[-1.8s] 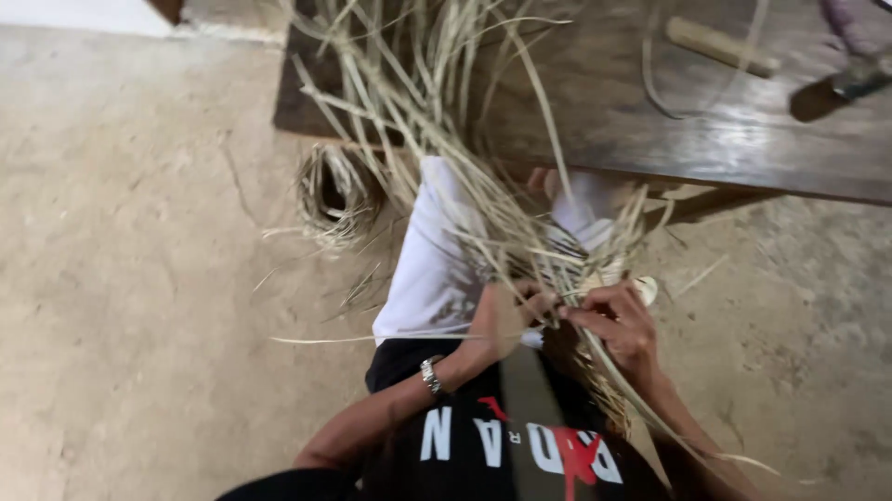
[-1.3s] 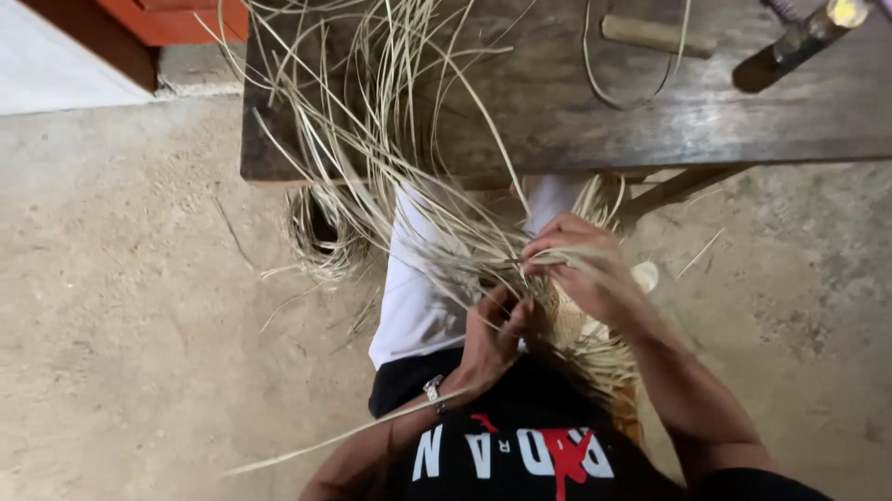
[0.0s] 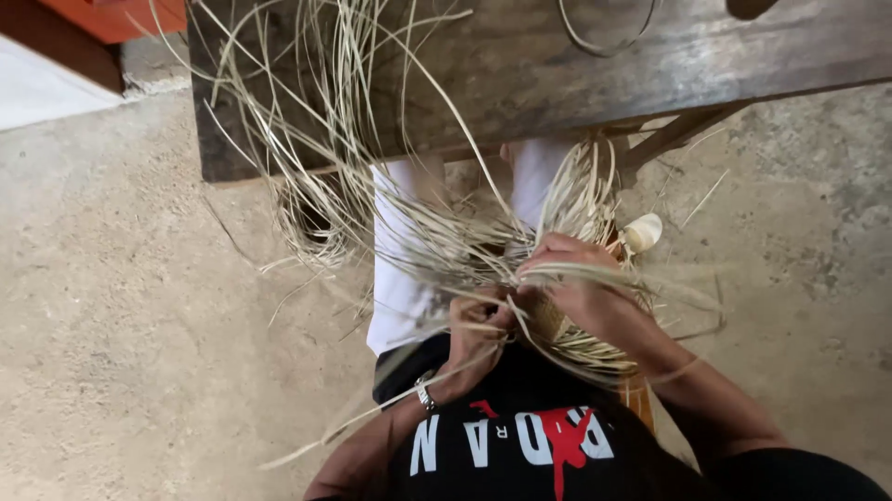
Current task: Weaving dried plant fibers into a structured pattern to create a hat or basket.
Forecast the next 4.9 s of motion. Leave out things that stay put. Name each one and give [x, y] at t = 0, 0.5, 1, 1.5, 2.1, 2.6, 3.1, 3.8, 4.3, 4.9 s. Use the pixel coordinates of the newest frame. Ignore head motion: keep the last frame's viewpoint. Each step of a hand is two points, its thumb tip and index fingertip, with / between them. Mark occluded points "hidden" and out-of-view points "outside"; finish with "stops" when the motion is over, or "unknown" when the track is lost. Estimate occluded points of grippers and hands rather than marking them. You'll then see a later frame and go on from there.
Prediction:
partly woven straw piece with long loose strands: [544, 295] [541, 293] [545, 291] [549, 298] [553, 291] [563, 278] [561, 289] [562, 281] [551, 245] [544, 243]
left hand: [513, 294]/[504, 322] [536, 302]/[516, 311] [509, 296]/[515, 298] [521, 296]/[520, 295] [527, 294]/[528, 283] [540, 290]/[540, 285] [538, 301]/[533, 299] [537, 284]/[529, 290] [513, 279]/[517, 244] [518, 256]/[515, 264]
right hand: [519, 278]/[528, 280] [536, 305]/[525, 292] [526, 282]/[523, 279] [531, 280]/[529, 285] [535, 292]/[531, 287] [557, 309]/[547, 308] [544, 284]/[552, 287] [555, 308]/[540, 303] [499, 304]/[510, 286] [550, 303]/[560, 270]

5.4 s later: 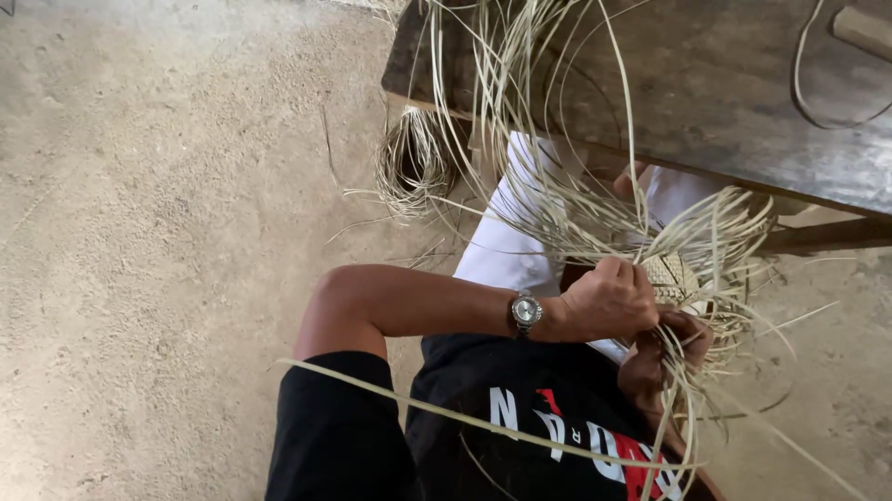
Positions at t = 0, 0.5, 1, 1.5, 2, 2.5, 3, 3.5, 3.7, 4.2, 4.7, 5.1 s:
partly woven straw piece with long loose strands: [669, 284] [671, 311] [684, 298] [701, 300] [727, 316] [732, 301] [736, 291] [705, 289] [702, 294] [689, 291] [674, 293] [671, 295]
left hand: [641, 280]/[626, 296] [566, 131]/[565, 130] [466, 47]/[457, 80] [654, 282]/[683, 284] [708, 294]/[762, 309] [714, 251]/[726, 250] [703, 222]/[715, 208] [633, 229]/[628, 236] [622, 271]/[612, 281] [675, 282]/[635, 309] [664, 275]/[654, 262] [678, 276]/[666, 270]
right hand: [645, 327]/[672, 313] [661, 348]/[673, 354] [712, 437]/[744, 440] [643, 330]/[702, 326] [651, 339]/[732, 332] [658, 328]/[733, 320] [683, 316]/[733, 301] [662, 321]/[718, 306] [657, 319]/[703, 321] [612, 329]/[639, 326] [683, 272]/[676, 272] [671, 270]/[668, 274]

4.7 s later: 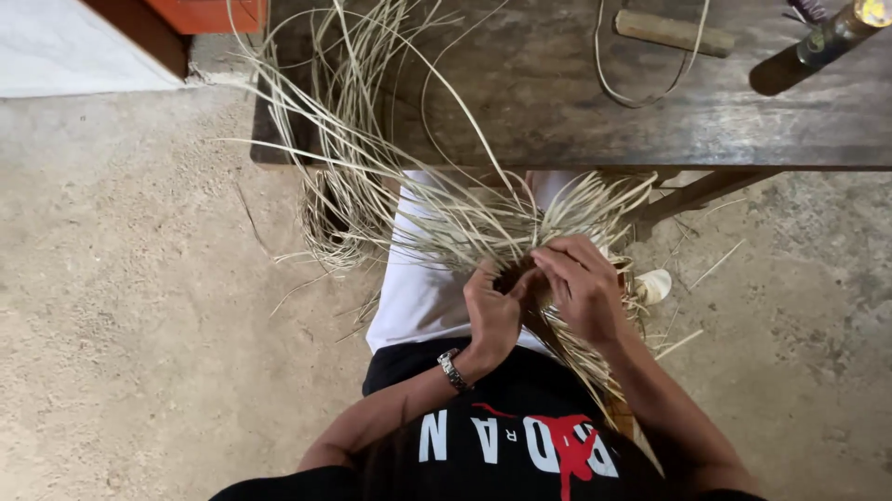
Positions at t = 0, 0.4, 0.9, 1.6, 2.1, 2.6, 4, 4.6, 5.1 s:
partly woven straw piece with long loose strands: [541, 278] [534, 281] [533, 282] [542, 282] [553, 292] [564, 284] [551, 284] [554, 289] [556, 301]
left hand: [531, 265]/[522, 255] [530, 264]/[522, 261] [535, 256]/[512, 269] [545, 254]/[505, 276] [472, 30]/[476, 25] [450, 309]/[445, 314] [509, 274]/[506, 279] [518, 280]/[521, 282] [526, 285]/[529, 290]
right hand: [537, 259]/[532, 260] [530, 259]/[528, 263] [512, 290]/[513, 289] [473, 318]/[486, 312] [521, 345]/[529, 355] [521, 331]/[534, 350] [521, 333]/[534, 348] [520, 353]/[530, 343] [568, 310]/[570, 268]

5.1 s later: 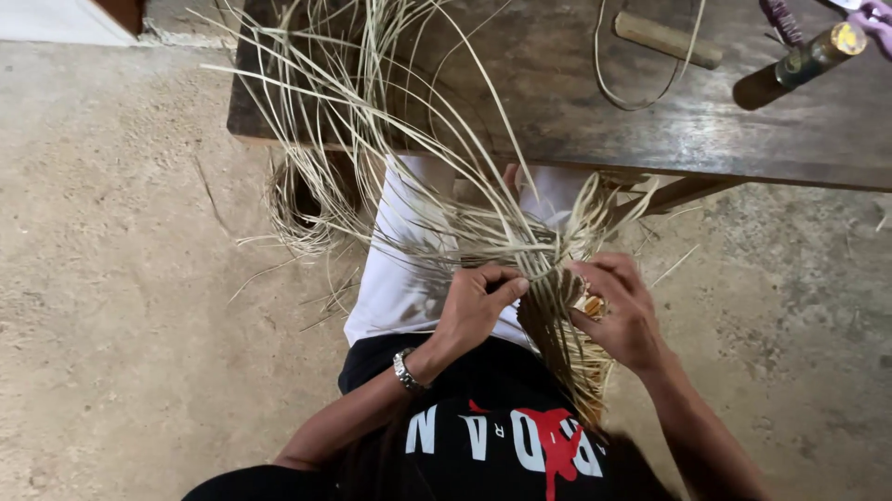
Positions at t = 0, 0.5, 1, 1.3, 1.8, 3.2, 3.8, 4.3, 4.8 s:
left hand: [527, 281]/[528, 286] [529, 281]/[529, 286] [528, 280]/[533, 279] [523, 280]/[527, 277] [525, 282]/[514, 277] [293, 196]/[293, 206] [526, 279]/[526, 273] [524, 284]/[527, 281] [516, 283]/[522, 286]
right hand: [565, 307]/[570, 265] [723, 79]/[738, 115] [527, 281]/[541, 274] [529, 281]/[539, 273] [539, 301]/[537, 306] [536, 294]/[536, 303] [541, 279]/[549, 293] [521, 303]/[520, 280] [526, 281]/[520, 287]

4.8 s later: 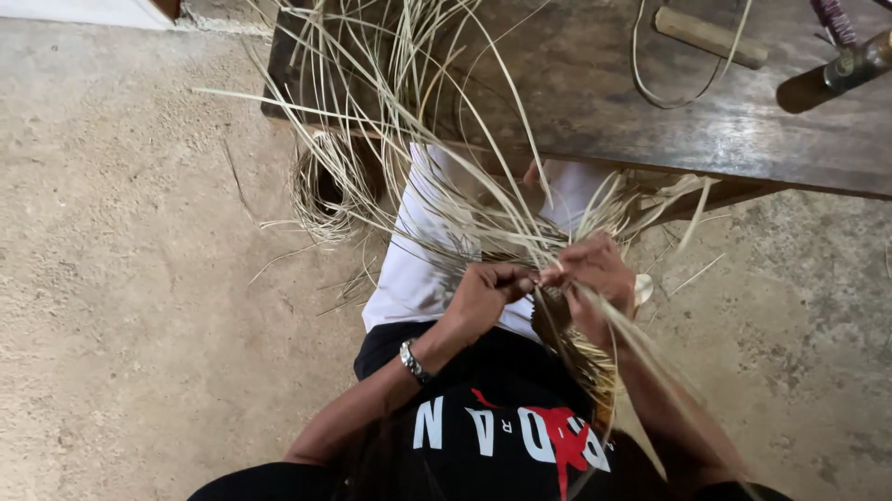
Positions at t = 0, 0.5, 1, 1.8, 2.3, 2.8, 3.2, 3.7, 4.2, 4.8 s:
partly woven straw piece with long loose strands: [563, 295] [586, 286] [571, 292] [563, 296] [564, 283] [561, 297] [552, 300] [545, 299] [559, 288] [548, 302]
left hand: [541, 276]/[547, 280] [528, 289]/[528, 286] [536, 291]/[536, 289] [543, 311]/[524, 306] [529, 279]/[535, 283] [532, 282]/[533, 284] [535, 286]/[538, 290] [527, 282]/[530, 287] [526, 282]/[534, 284] [535, 286]/[530, 307]
right hand: [551, 274]/[545, 280] [543, 310]/[542, 308] [539, 305]/[542, 310] [543, 282]/[546, 282] [538, 302]/[537, 306] [547, 300]/[537, 295] [545, 283]/[542, 284] [526, 286]/[531, 277] [539, 296]/[551, 298] [531, 287]/[544, 289]

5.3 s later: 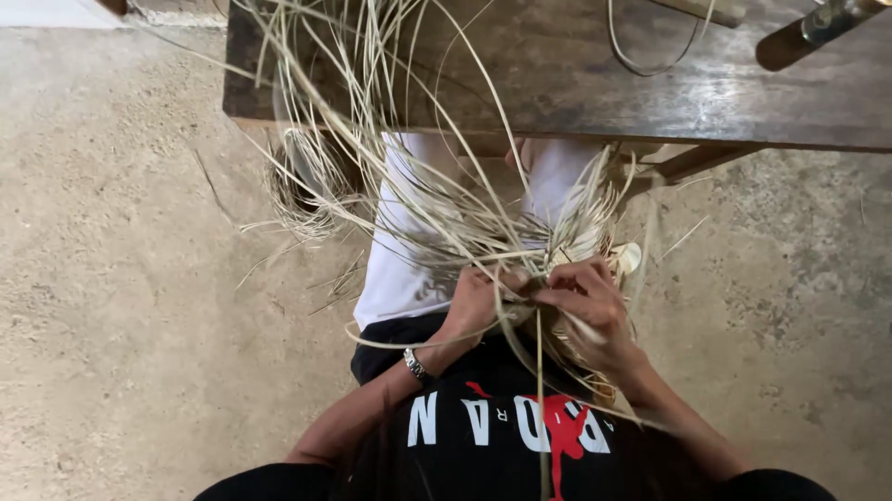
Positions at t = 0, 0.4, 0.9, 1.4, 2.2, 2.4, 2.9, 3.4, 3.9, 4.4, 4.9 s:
partly woven straw piece with long loose strands: [555, 276] [549, 280] [545, 275] [549, 290] [556, 276] [557, 280] [552, 294] [552, 299] [549, 286] [558, 276] [559, 296]
left hand: [524, 273]/[525, 290] [530, 274]/[534, 284] [523, 276]/[530, 282] [528, 285]/[527, 293] [529, 277]/[524, 289] [533, 283]/[525, 285] [529, 283]/[525, 304] [530, 286]/[515, 308] [521, 275]/[519, 283] [543, 273]/[531, 295] [530, 283]/[531, 283]
right hand: [545, 294]/[536, 294] [546, 270]/[540, 279] [539, 288]/[535, 292] [526, 252]/[525, 249] [548, 311]/[538, 309] [548, 312]/[540, 306] [540, 268]/[541, 260] [534, 281]/[538, 277] [541, 302]/[544, 292] [552, 315]/[541, 314] [540, 197]/[523, 196]

